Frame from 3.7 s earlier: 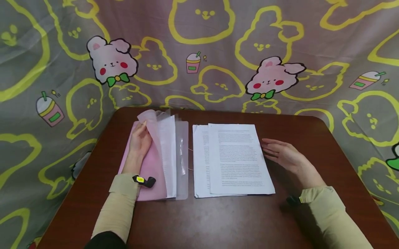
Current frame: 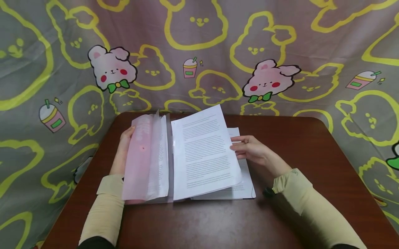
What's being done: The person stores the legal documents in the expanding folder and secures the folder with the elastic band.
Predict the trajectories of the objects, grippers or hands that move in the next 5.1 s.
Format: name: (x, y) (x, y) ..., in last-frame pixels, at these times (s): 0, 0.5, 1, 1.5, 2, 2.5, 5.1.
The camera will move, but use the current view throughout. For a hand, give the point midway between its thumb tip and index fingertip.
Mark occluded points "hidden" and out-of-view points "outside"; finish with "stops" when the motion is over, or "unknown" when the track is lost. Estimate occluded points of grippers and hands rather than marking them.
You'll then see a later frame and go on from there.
white printed document: (203, 154) (199, 153) (195, 153) (192, 154) (190, 154) (189, 156) (180, 159)
right hand: (229, 145) (225, 144) (220, 145) (217, 147) (214, 147) (213, 148) (197, 153)

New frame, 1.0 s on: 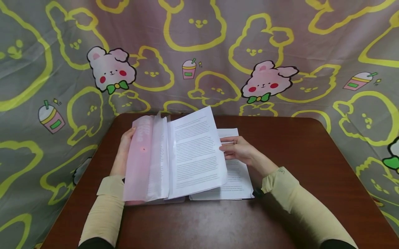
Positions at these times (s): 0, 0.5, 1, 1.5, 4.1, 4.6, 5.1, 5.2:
white printed document: (194, 154) (191, 154) (189, 155) (188, 156) (180, 160) stops
right hand: (219, 145) (216, 147) (213, 147) (212, 148) (196, 154) (193, 155) stops

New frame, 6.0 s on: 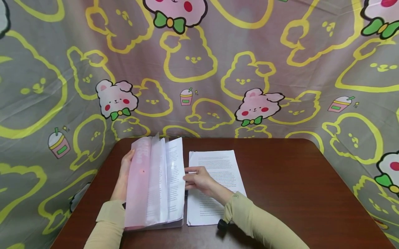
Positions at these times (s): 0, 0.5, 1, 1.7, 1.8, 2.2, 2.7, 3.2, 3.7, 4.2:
right hand: (182, 175) (179, 175) (176, 176) (173, 178) (173, 178) (172, 180) (170, 181) (183, 175) (204, 166) (216, 165)

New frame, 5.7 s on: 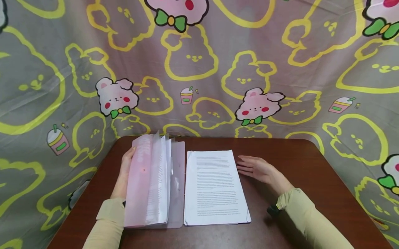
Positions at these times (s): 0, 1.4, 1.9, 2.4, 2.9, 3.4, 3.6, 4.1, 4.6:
white printed document: (214, 187) (213, 187) (217, 185) (221, 181) (223, 177) (223, 174) (221, 173) (216, 174) (210, 177)
right hand: (240, 158) (229, 176) (234, 176) (239, 173) (242, 170) (242, 167) (241, 166) (237, 165) (230, 167)

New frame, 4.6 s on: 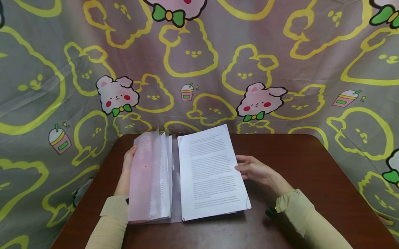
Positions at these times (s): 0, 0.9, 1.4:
white printed document: (211, 174) (205, 178) (200, 173)
right hand: (231, 164) (223, 167) (220, 162)

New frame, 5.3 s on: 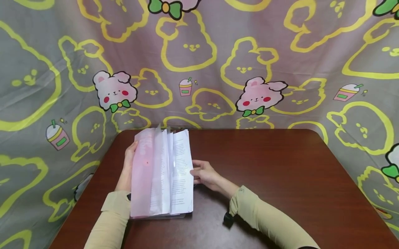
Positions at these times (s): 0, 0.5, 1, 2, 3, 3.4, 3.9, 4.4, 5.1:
right hand: (187, 169) (183, 170) (180, 171) (174, 174) (181, 175) (196, 174) (203, 178) stops

